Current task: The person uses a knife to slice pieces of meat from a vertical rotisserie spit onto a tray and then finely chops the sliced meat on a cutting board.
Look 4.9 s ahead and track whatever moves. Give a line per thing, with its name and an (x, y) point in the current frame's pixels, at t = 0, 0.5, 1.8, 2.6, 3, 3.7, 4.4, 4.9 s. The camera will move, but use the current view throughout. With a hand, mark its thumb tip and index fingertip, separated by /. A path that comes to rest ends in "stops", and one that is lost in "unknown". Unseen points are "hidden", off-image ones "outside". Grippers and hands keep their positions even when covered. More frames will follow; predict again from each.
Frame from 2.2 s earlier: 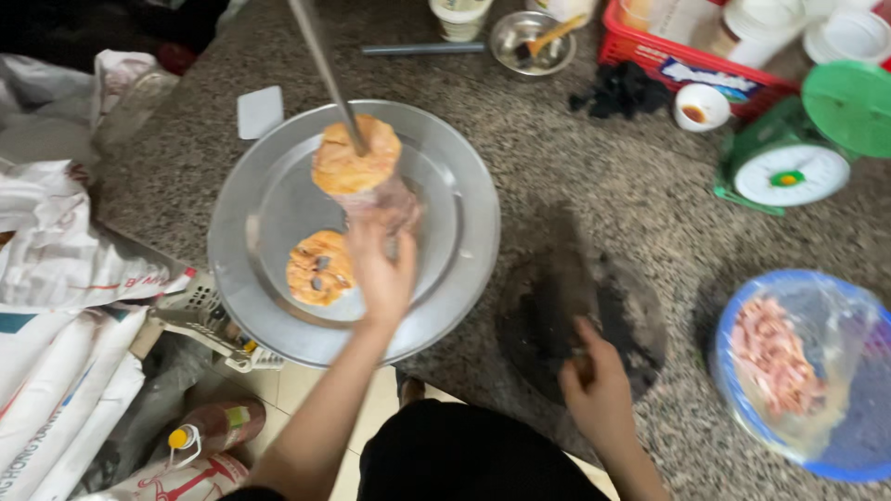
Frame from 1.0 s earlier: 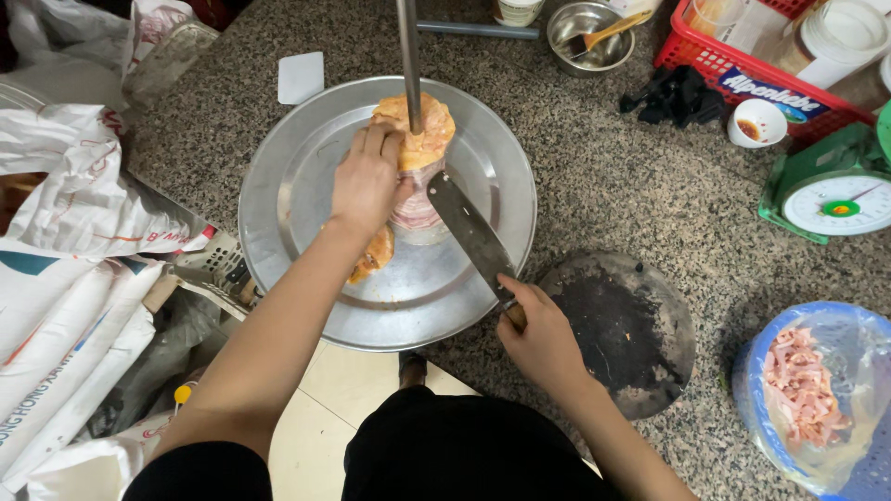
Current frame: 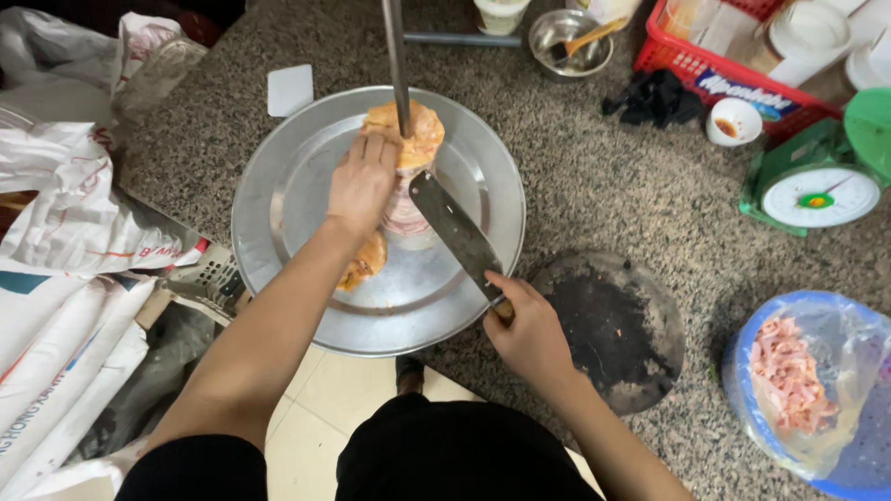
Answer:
cleaver with wooden handle: (459, 239) (482, 217) (657, 352) (625, 371) (633, 377) (588, 379) (667, 388) (662, 379)
thick round of pink layered meat: hidden (411, 81) (555, 326) (579, 336) (547, 309) (500, 317) (571, 278) (614, 320)
thin torn orange meat slice: (405, 134) (413, 61) hidden hidden (582, 346) (582, 346) (582, 346) (553, 344)
left hand: (388, 174)/(392, 148) (400, 111)/(403, 78) (532, 322)/(519, 312) (568, 377)/(580, 293) (558, 321)/(542, 268) (497, 310)/(493, 296) (581, 285)/(580, 249) (548, 328)/(538, 303)
right hand: (493, 318)/(490, 278) (493, 301)/(505, 260) (645, 408)/(660, 381) (628, 425)/(633, 397) (636, 439)/(636, 413) (610, 445)/(605, 416) (651, 444)/(645, 425) (647, 445)/(652, 422)

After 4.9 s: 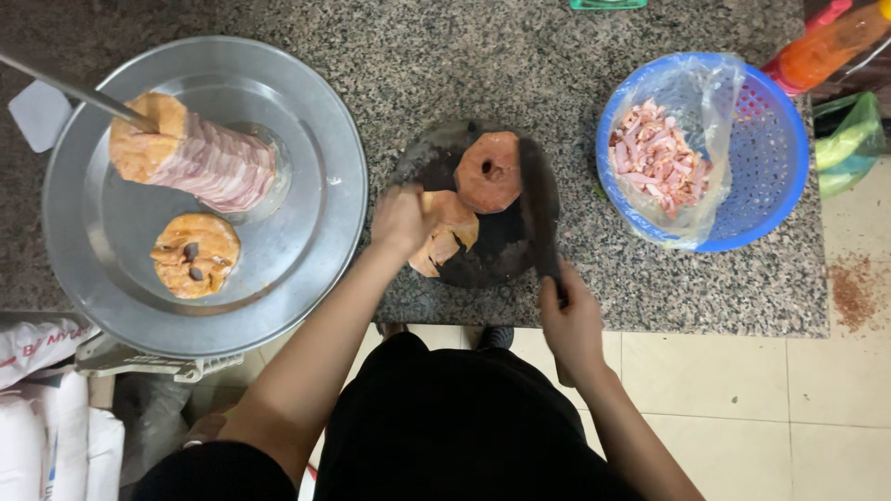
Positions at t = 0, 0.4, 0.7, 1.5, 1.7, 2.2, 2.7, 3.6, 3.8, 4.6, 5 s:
cleaver with wooden handle: (540, 216) (486, 213) (422, 218) (385, 229) (413, 219) (536, 204) (505, 229) (495, 229) (469, 184) (492, 232) (483, 223)
thick round of pink layered meat: (490, 173) (490, 173) (490, 173) (490, 173) (490, 173) (490, 173) (446, 201) stops
thin torn orange meat slice: (443, 230) (409, 228) (287, 239) (256, 243) (280, 233) stops
left hand: (437, 216)/(420, 196) (409, 233)/(401, 217) (293, 248)/(285, 239) (255, 252)/(241, 235) (283, 248)/(257, 233) (454, 237)/(442, 205) (458, 243)/(456, 168) (475, 213)/(476, 197) (475, 212)/(474, 199) (468, 206)/(462, 207) (471, 213)/(471, 203)
right hand: (544, 282)/(547, 258) (502, 275)/(502, 251) (445, 274)/(443, 251) (411, 282)/(406, 266) (428, 276)/(425, 257) (516, 264)/(514, 270) (521, 280)/(521, 252) (532, 303)/(529, 258) (500, 250)/(498, 215) (538, 311)/(532, 263) (518, 285)/(512, 244)

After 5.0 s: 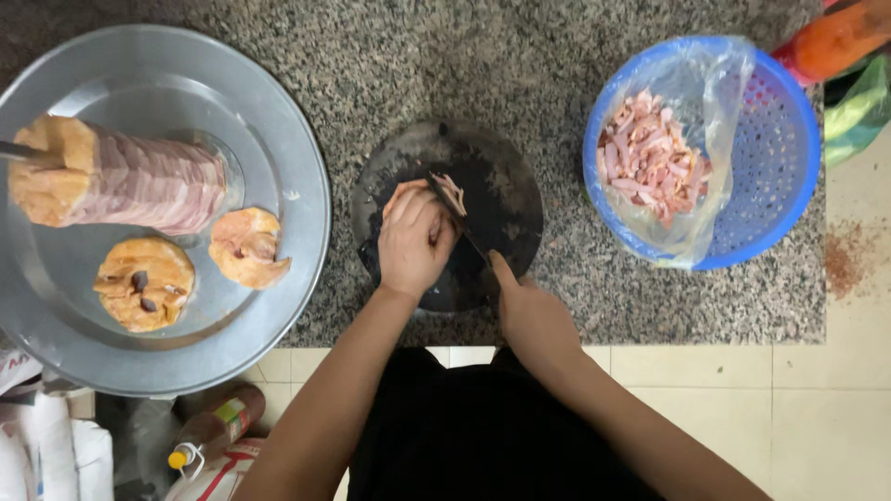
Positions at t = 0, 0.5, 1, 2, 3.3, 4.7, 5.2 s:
cleaver with wooden handle: (461, 223) (483, 207) (448, 196) (506, 179) (455, 209) (438, 195) (438, 190)
thick round of pink layered meat: (418, 206) (421, 210) (415, 207) (411, 226) (398, 215) (390, 216) (391, 219)
left hand: (445, 218)/(444, 208) (445, 217)/(443, 208) (445, 214)/(441, 205) (476, 235)/(482, 207) (441, 218)/(433, 212) (434, 218)/(423, 213) (433, 215)/(425, 210)
right hand: (500, 289)/(493, 244) (505, 262)/(502, 229) (490, 264)/(481, 222) (530, 252)/(526, 222) (495, 278)/(487, 240) (475, 265)/(472, 225) (477, 249)/(466, 207)

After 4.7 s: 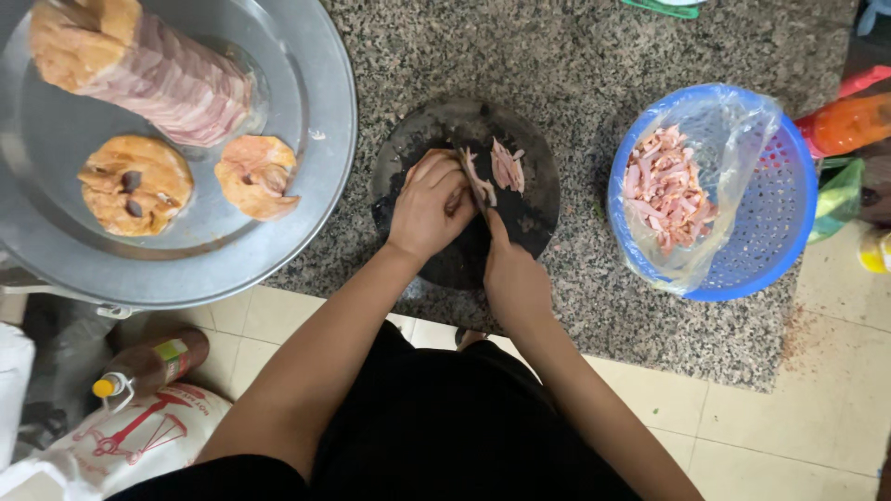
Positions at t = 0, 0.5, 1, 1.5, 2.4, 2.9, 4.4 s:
cleaver with wooden handle: (472, 178) (474, 173) (474, 196) (470, 168) (484, 224) (483, 212) (471, 187)
right hand: (493, 254)/(497, 215) (498, 240)/(496, 196) (502, 279)/(503, 233) (496, 246)/(495, 205) (509, 288)/(512, 248) (512, 289)/(511, 242) (500, 266)/(498, 218)

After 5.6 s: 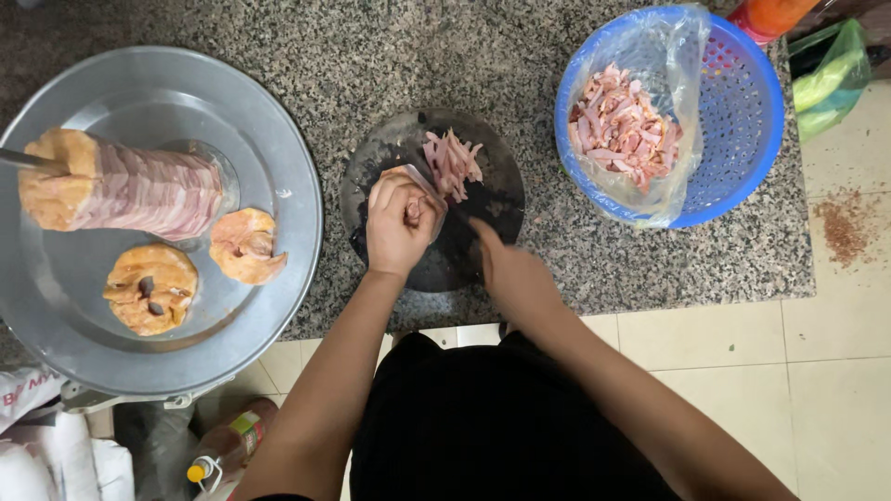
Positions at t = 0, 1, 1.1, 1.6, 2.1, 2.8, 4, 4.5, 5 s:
cleaver with wooden handle: (444, 199) (439, 202) (427, 184) (473, 189) (541, 229) (683, 343) (674, 321) (478, 172) (468, 188)
thick round of pink layered meat: (409, 198) (403, 197) (402, 196) (435, 216) (435, 216) (435, 216) (435, 216) (450, 187) (417, 178)
left hand: (426, 204)/(419, 196) (425, 202)/(418, 195) (426, 203)/(420, 197) (456, 227)/(474, 196) (499, 200)/(519, 158) (668, 324)/(684, 315) (551, 234)/(562, 224) (451, 201)/(450, 180) (443, 186)/(431, 179)
right hand: (482, 248)/(475, 218) (486, 264)/(469, 218) (476, 247)/(460, 202) (507, 247)/(504, 212) (566, 295)/(586, 267) (670, 379)/(679, 360) (646, 371)/(660, 357) (510, 239)/(505, 198) (511, 263)/(505, 223)

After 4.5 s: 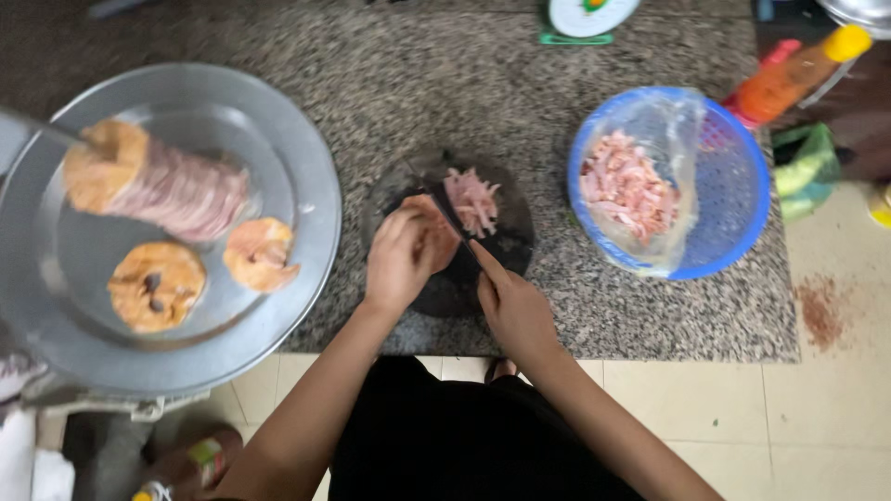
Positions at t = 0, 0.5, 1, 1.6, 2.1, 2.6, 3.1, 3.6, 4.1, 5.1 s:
cleaver with wooden handle: (452, 218) (443, 233) (416, 209) (429, 227) (440, 223) (404, 197) (423, 218) (433, 227) (424, 227) (422, 216)
thick round of pink layered meat: (426, 231) (395, 222) (393, 224) (391, 221) (401, 214) (397, 224) stops
left hand: (427, 245)/(427, 225) (420, 231)/(409, 224) (422, 236)/(411, 224) (417, 228)/(410, 219) stops
right hand: (481, 281)/(477, 243) (482, 304)/(477, 266) (451, 265)/(445, 228) (468, 281)/(460, 247) (475, 271)/(470, 237) (449, 258)/(438, 219) (470, 282)/(457, 242) (472, 273)/(464, 244) (471, 286)/(460, 251) (465, 269)/(454, 237)

